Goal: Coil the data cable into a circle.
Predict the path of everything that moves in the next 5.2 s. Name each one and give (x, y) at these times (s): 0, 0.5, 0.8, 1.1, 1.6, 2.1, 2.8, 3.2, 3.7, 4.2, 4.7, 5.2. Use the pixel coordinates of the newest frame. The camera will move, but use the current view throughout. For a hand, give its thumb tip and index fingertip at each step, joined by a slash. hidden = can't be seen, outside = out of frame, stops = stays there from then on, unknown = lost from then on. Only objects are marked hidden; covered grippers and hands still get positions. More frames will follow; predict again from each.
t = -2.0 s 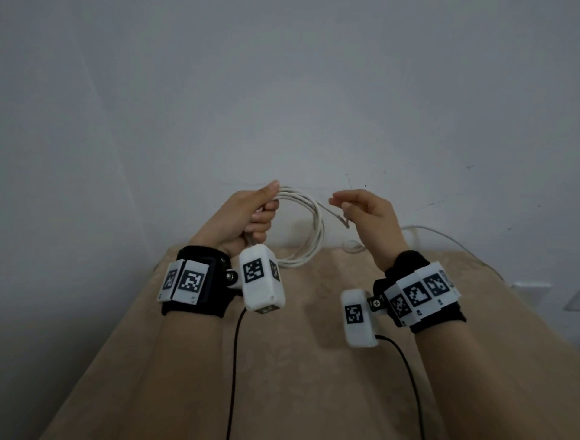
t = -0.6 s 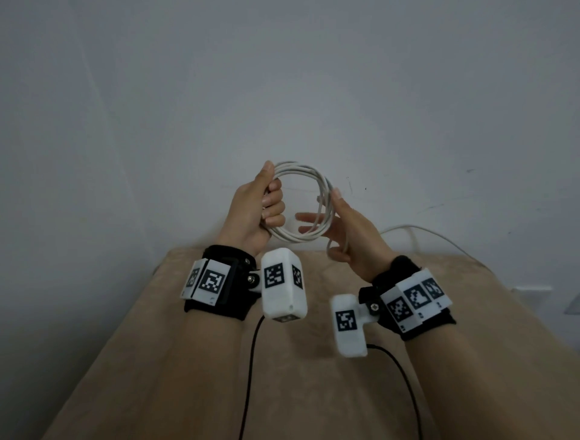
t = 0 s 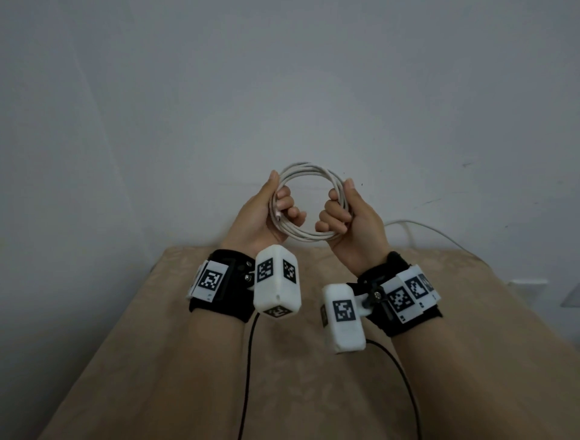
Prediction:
white data cable: (309, 201) (312, 257) (311, 254) (294, 228) (253, 188) (287, 213) (292, 204) (299, 201) (300, 251) (303, 265) (292, 222) (305, 209)
left hand: (276, 172)/(280, 198) (316, 212)/(311, 242) (317, 204)/(302, 232) (284, 175)/(264, 204) (210, 140)/(208, 181) (264, 161)/(249, 194) (263, 160)/(258, 191) (265, 163)/(265, 193) (299, 197)/(293, 228) (315, 216)/(296, 246) (277, 174)/(261, 203) (275, 163)/(269, 197)
right hand: (348, 180)/(332, 197) (315, 213)/(322, 236) (317, 197)/(308, 236) (334, 185)/(318, 239) (344, 185)/(342, 209) (327, 198)/(331, 222) (322, 188)/(305, 190) (327, 187)/(320, 202) (307, 224)/(312, 240) (303, 232)/(303, 252) (322, 201)/(302, 216) (337, 182)/(318, 199)

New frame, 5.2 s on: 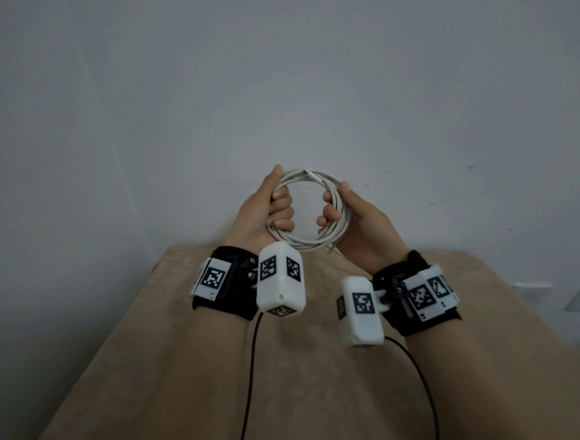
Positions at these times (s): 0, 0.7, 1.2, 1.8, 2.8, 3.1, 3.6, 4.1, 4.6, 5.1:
white data cable: (310, 210) (325, 220) (330, 220) (321, 259) (294, 198) (302, 197) (309, 270) (272, 223) (270, 228) (306, 228)
left hand: (281, 164)/(274, 197) (298, 182)/(305, 209) (193, 154)/(217, 166) (339, 220)/(322, 246) (269, 153)/(266, 186) (274, 160)/(275, 188) (328, 215)/(310, 247) (260, 173)/(250, 197) (263, 178)/(245, 201) (299, 176)/(286, 200)
right hand: (342, 183)/(324, 200) (351, 186)/(350, 207) (351, 180)/(353, 202) (317, 207)/(329, 233) (325, 185)/(307, 209) (336, 181)/(329, 201) (302, 229)/(312, 249) (341, 218)/(340, 232) (367, 198)/(368, 205) (317, 226)/(303, 232)

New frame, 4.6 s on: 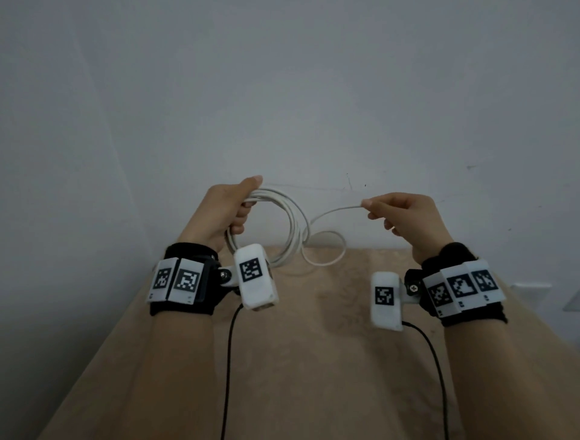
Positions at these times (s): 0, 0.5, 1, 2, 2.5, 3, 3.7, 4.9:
white data cable: (269, 227) (305, 227) (281, 210) (297, 204) (309, 207) (313, 255) (300, 215) (313, 262)
left hand: (262, 178)/(244, 200) (298, 175)/(284, 199) (259, 166)/(255, 188) (263, 173)/(265, 195) (284, 187)/(282, 201) (312, 189)/(309, 236) (279, 166)/(266, 198) (319, 206)/(312, 240)
right hand: (366, 198)/(367, 205) (316, 226)/(302, 231) (303, 235)/(294, 215) (310, 195)/(303, 207) (330, 177)/(343, 212) (307, 208)/(322, 236) (345, 178)/(298, 214) (309, 219)/(323, 244)

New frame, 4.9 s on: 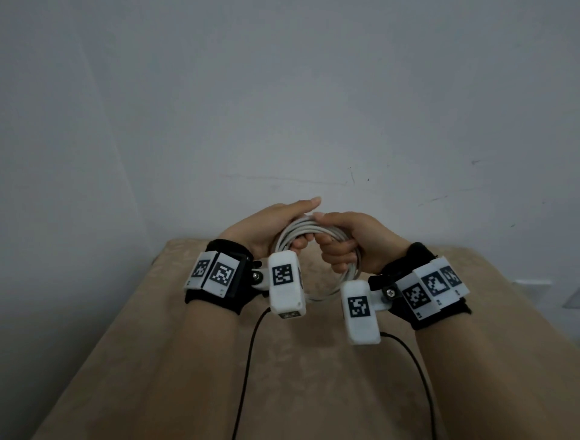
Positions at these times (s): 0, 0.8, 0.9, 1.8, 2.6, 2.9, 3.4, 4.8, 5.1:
white data cable: (315, 257) (307, 207) (309, 203) (318, 257) (310, 210) (316, 214) (310, 262) (296, 262) (281, 256)
left hand: (322, 200)/(314, 234) (274, 165)/(276, 189) (275, 166)/(280, 188) (332, 203)/(318, 237) (282, 170)/(284, 198) (296, 173)/(297, 203) (326, 214)/(308, 238) (304, 215)/(300, 244) (290, 208)/(285, 232)
right hand: (312, 213)/(326, 239) (346, 175)/(309, 187) (343, 173)/(313, 184) (319, 196)/(320, 236) (343, 173)/(315, 186) (347, 176)/(324, 189) (312, 197)/(311, 231) (306, 223)/(294, 239) (299, 219)/(280, 227)

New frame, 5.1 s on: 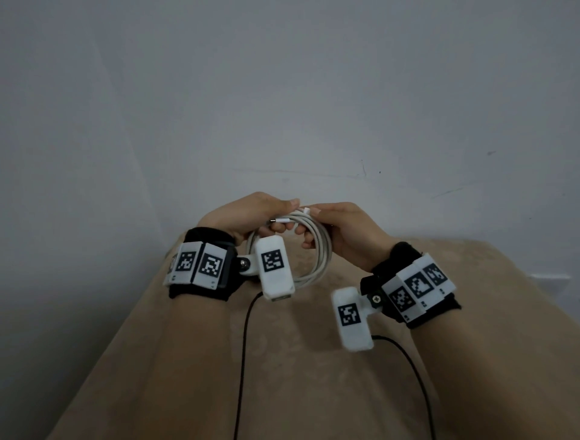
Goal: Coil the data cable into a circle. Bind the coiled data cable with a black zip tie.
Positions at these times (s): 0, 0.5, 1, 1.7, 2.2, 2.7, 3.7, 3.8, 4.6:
white data cable: (292, 249) (241, 238) (254, 240) (299, 224) (314, 209) (318, 213) (302, 203) (302, 208) (309, 225)
black strap cable tie: hidden (254, 267) (295, 231) (305, 219) (315, 212) (322, 207) (303, 186) (301, 189) (323, 189)
left hand: (300, 201)/(295, 224) (238, 188)/(237, 211) (255, 192)/(253, 215) (295, 177)/(300, 200) (312, 170)/(316, 199) (315, 178)/(325, 199) (298, 165)/(294, 177) (298, 170)/(294, 182) (314, 192)/(306, 200)
right hand: (309, 211)/(290, 219) (272, 252)/(256, 263) (298, 229)/(290, 234) (304, 215)/(323, 203) (320, 198)/(337, 197) (326, 199)/(348, 194) (319, 190)/(319, 171) (313, 192)/(309, 178) (326, 189)/(320, 180)

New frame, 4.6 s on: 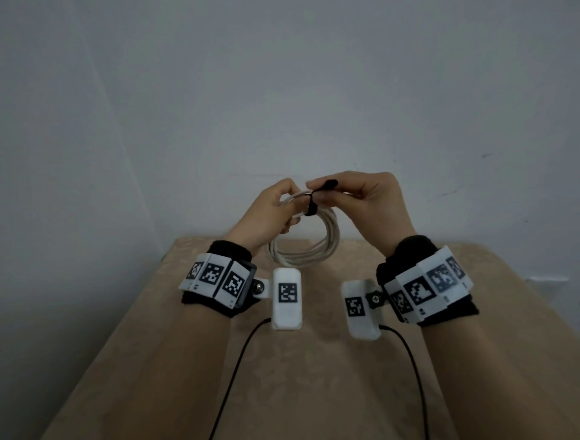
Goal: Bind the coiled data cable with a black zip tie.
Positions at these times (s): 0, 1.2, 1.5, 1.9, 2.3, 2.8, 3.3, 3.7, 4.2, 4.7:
white data cable: (304, 230) (314, 236) (307, 232) (306, 235) (311, 238) (319, 238) (320, 239) (320, 238) (324, 236) (329, 237)
black strap cable tie: (316, 194) (335, 192) (332, 190) (317, 200) (323, 198) (334, 193) (338, 191) (344, 191) (343, 206) (346, 211)
left hand: (308, 197)/(299, 205) (308, 193)/(304, 202) (304, 193)/(298, 201) (308, 195)/(301, 205) (315, 200)/(310, 205) (326, 201)/(321, 204) (327, 200)/(321, 208) (333, 206)/(328, 208) (337, 205)/(331, 207) (341, 208)/(345, 203)
right hand: (319, 194)/(313, 185) (342, 180)/(337, 179) (335, 181)/(330, 177) (314, 199)/(310, 190) (327, 188)/(323, 191) (337, 181)/(333, 181) (341, 178)/(339, 178) (344, 180)/(344, 186) (339, 196)/(333, 205) (340, 202)/(332, 207)

